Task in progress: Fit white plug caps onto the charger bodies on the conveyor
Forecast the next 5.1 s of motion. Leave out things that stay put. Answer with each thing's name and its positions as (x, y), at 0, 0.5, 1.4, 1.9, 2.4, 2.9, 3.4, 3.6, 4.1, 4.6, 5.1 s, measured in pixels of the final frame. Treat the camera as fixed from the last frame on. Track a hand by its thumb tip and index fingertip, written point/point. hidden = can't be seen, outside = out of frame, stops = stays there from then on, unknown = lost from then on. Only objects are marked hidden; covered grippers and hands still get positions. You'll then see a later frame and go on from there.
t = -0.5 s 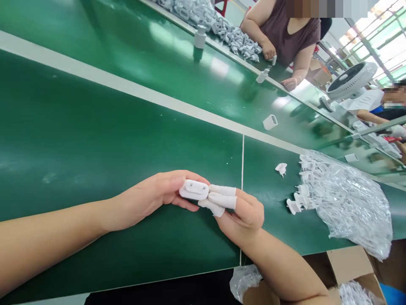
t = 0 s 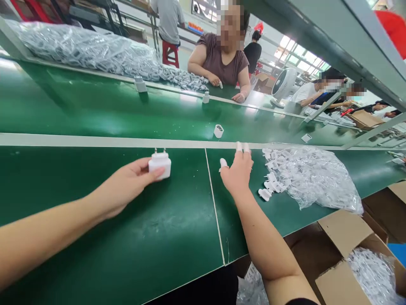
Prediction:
white charger with two-pin plug: (160, 165) (130, 158) (14, 128) (14, 128) (14, 128) (14, 128) (14, 128) (14, 128) (14, 128) hidden hidden
white charger body: (219, 131) (219, 131) (167, 174) (152, 197) (153, 205) (154, 210) (153, 214) (155, 212) (157, 200) (160, 212) (145, 221)
white plug cap: hidden hidden (196, 170) (173, 190) (164, 199) (165, 205) (167, 209) (169, 207) (166, 187) (163, 193) (147, 202)
right hand: (224, 161)/(230, 149) (216, 161)/(211, 156) (195, 175)/(192, 161) (177, 195)/(178, 186) (174, 203)/(167, 198) (175, 205)/(167, 208) (177, 207)/(167, 209) (178, 207)/(167, 205) (160, 224)/(177, 178) (170, 219)/(156, 196) (169, 224)/(147, 210)

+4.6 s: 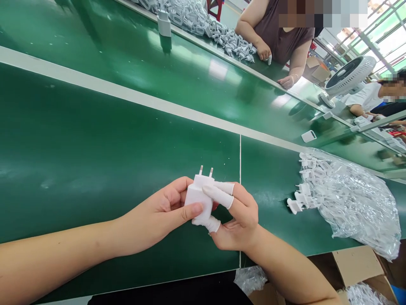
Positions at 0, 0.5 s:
white charger body: (198, 203) (188, 213)
white plug cap: (204, 181) (192, 191)
left hand: (208, 201)/(209, 195) (182, 191)/(200, 205)
right hand: (202, 210)/(201, 187) (201, 216)/(195, 206)

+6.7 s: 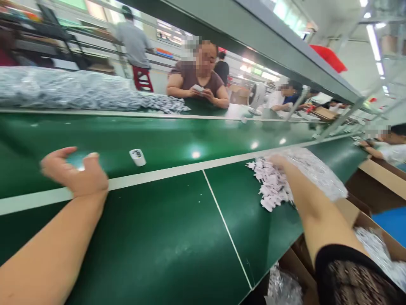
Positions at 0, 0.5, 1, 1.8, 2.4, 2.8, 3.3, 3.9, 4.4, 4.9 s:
white charger body: (138, 157) (107, 165) (101, 166) (161, 247) (162, 251) (162, 254) (161, 259) (165, 259) (163, 262) (163, 253)
white plug cap: hidden hidden (243, 163) (186, 206) (179, 230) (178, 231) (173, 245) (174, 244) (172, 249) (183, 231)
left hand: (94, 148)/(75, 140) (127, 165)/(110, 157) (111, 164)/(105, 158) (168, 257)/(164, 234) (169, 254)/(168, 240) (169, 256)/(170, 243) (170, 257)/(174, 243) (170, 258)/(176, 244) (171, 260)/(177, 245) (165, 256)/(171, 241)
right hand: (254, 155)/(257, 152) (254, 167)/(255, 163) (241, 167)/(241, 159) (185, 204)/(181, 203) (175, 231)/(180, 224) (178, 232)/(178, 221) (178, 249)/(175, 236) (174, 248)/(173, 234) (176, 249)/(171, 240) (182, 233)/(183, 224)

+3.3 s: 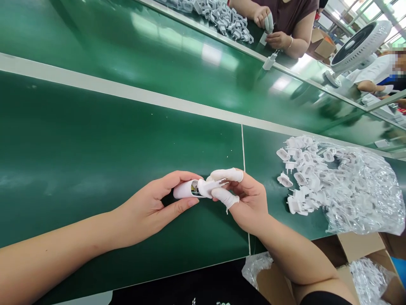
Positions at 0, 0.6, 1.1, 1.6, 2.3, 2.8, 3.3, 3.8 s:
white charger body: (187, 190) (187, 191) (186, 193) (188, 186) (186, 191) (185, 193) (184, 198) (186, 202)
white plug cap: (206, 187) (200, 186) (198, 190) (216, 181) (202, 190) (198, 194) (194, 196) (196, 201)
left hand: (199, 196)/(202, 183) (197, 196)/(203, 185) (198, 198)/(203, 187) (194, 192)/(200, 180) (196, 197)/(203, 186) (195, 198)/(204, 186) (191, 200)/(202, 187) (191, 204)/(204, 190)
right hand: (208, 193)/(210, 180) (204, 189)/(206, 176) (205, 192)/(204, 181) (220, 182)/(222, 173) (211, 192)/(213, 185) (209, 197)/(209, 192) (204, 197)/(201, 195) (206, 196)/(197, 200)

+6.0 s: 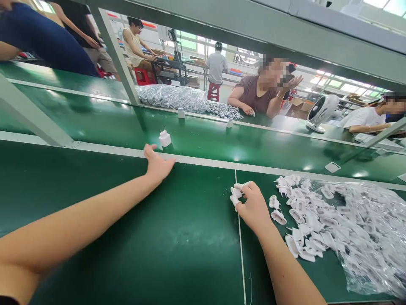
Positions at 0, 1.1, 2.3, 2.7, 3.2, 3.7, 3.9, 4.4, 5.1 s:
white plug cap: (237, 194) (204, 206) (204, 212) (203, 212) (204, 210) (204, 206) (204, 208) (210, 205) (208, 207)
left hand: (183, 154)/(174, 142) (202, 203)/(208, 202) (198, 217)/(207, 208) (199, 215)/(207, 207) (203, 211)/(205, 207) (204, 200)/(203, 211) (204, 200)/(201, 215) (204, 202)/(204, 217) (204, 211)/(202, 218)
right hand: (235, 197)/(232, 189) (206, 210)/(203, 205) (205, 219)/(200, 213) (202, 223)/(199, 210) (200, 226)/(203, 213) (210, 208)/(212, 217) (208, 215)/(207, 202) (210, 207)/(214, 202) (207, 212)/(212, 203)

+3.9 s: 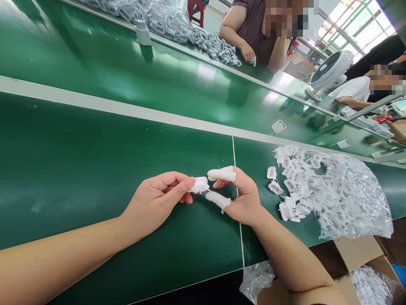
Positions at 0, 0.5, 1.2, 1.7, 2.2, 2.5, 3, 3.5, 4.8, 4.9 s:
white charger body: (278, 126) (278, 126) (278, 126) (278, 126) (278, 126) (264, 115) (218, 221) (182, 200) (181, 203) (181, 204)
white plug cap: (199, 185) (206, 181) (204, 183) (203, 183) (200, 181) (204, 181) (217, 178) (201, 194) (203, 196) (202, 197)
left hand: (201, 177)/(194, 192) (201, 180)/(199, 195) (200, 189)/(197, 196) (203, 189)/(194, 189) (239, 123)/(230, 112) (243, 117)/(237, 108) (204, 191)/(194, 177) (196, 204)/(198, 191) (194, 207)/(204, 190) (193, 208)/(204, 190)
right hand: (206, 194)/(205, 180) (208, 185)/(211, 177) (204, 192)/(208, 178) (199, 191)/(203, 175) (194, 190)/(201, 176) (195, 188)/(203, 175) (214, 181)/(216, 168) (206, 194)/(203, 186) (205, 198)/(204, 195) (205, 199)/(204, 196)

